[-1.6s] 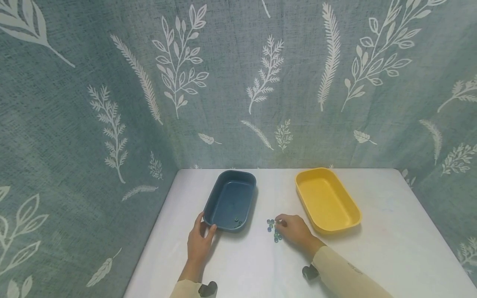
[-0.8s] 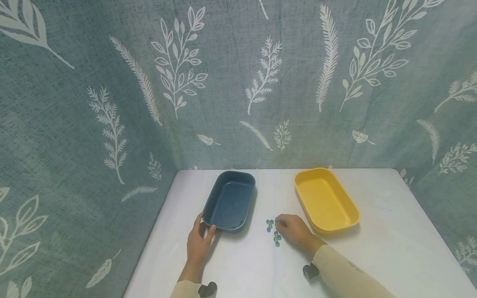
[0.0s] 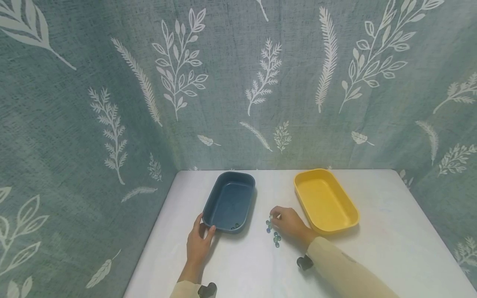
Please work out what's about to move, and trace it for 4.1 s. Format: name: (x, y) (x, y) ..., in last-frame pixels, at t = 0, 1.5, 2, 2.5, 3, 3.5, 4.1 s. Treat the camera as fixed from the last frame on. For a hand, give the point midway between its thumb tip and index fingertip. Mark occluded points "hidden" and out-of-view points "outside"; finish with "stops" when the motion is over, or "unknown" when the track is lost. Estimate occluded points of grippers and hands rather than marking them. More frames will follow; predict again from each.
green glass pebble: (271, 218) (250, 204) (249, 204) (248, 205) (234, 210) hidden hidden
right hand: (264, 216) (244, 203) (243, 203) (242, 203) (242, 204) (252, 205) (263, 218)

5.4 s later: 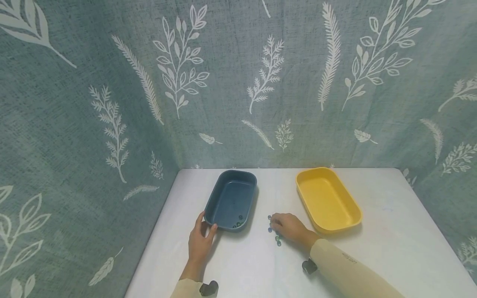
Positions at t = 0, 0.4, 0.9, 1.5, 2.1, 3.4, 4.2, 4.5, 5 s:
green glass pebble: (271, 224) (272, 224) (271, 221) (267, 215) (262, 207) (248, 203) (234, 207) (234, 207) hidden
right hand: (264, 221) (264, 220) (263, 218) (260, 212) (254, 205) (243, 200) stops

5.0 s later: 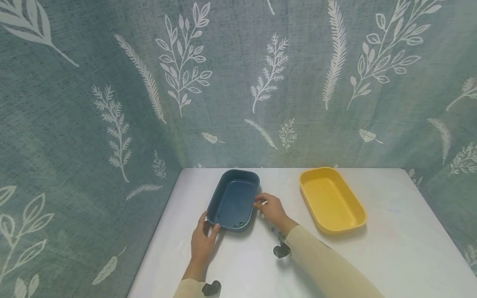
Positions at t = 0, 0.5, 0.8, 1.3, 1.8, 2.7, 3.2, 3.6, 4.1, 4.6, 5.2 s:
green glass pebble: (280, 238) (280, 238) (280, 238) (280, 238) (280, 238) (278, 239) (280, 236) (280, 233) (280, 229) (278, 223) (271, 214)
right hand: (248, 201) (255, 202) (260, 209) (270, 223) (274, 232) (270, 235) (272, 232) (271, 228) (272, 226) (270, 222) (264, 213)

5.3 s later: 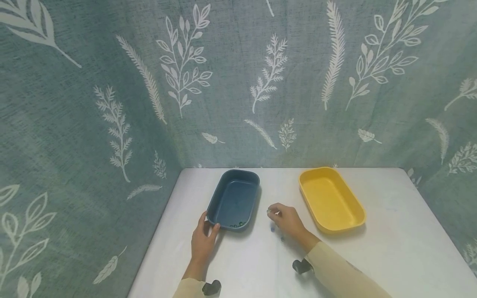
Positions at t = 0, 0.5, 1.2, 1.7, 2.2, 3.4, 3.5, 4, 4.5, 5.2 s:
green glass pebble: (269, 211) (263, 206) (257, 200) (254, 199) (231, 212) hidden hidden hidden hidden hidden
right hand: (262, 211) (257, 204) (251, 199) (248, 198) (248, 200) (297, 205) (304, 206) (340, 210) (356, 217) (351, 218)

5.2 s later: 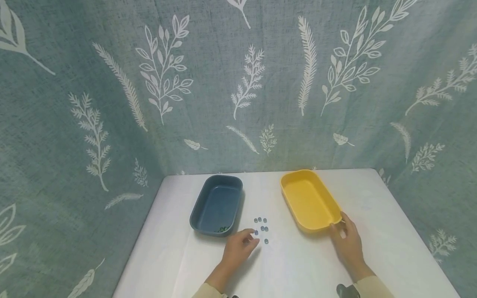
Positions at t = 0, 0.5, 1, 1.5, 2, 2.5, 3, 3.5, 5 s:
blue glass pebble: (256, 233) (256, 233) (256, 232) (257, 232) (257, 232) (263, 227) (267, 220) (274, 211) (293, 206)
left hand: (250, 234) (252, 231) (252, 231) (252, 231) (252, 231) (258, 226) (264, 219) (271, 211) (287, 205)

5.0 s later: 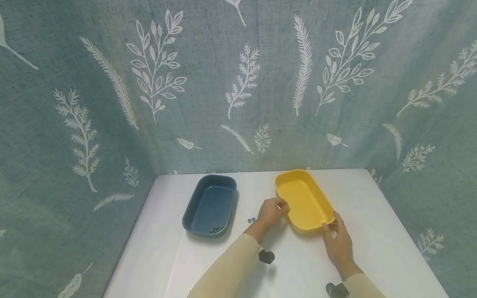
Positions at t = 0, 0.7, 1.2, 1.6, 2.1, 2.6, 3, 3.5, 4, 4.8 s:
blue glass pebble: (260, 242) (260, 242) (260, 242) (260, 242) (260, 242) (260, 242) (260, 240) (260, 236) (266, 229) (278, 221)
left hand: (282, 206) (278, 209) (275, 210) (268, 216) (258, 233) (255, 240) (256, 240) (256, 235) (261, 228) (273, 220)

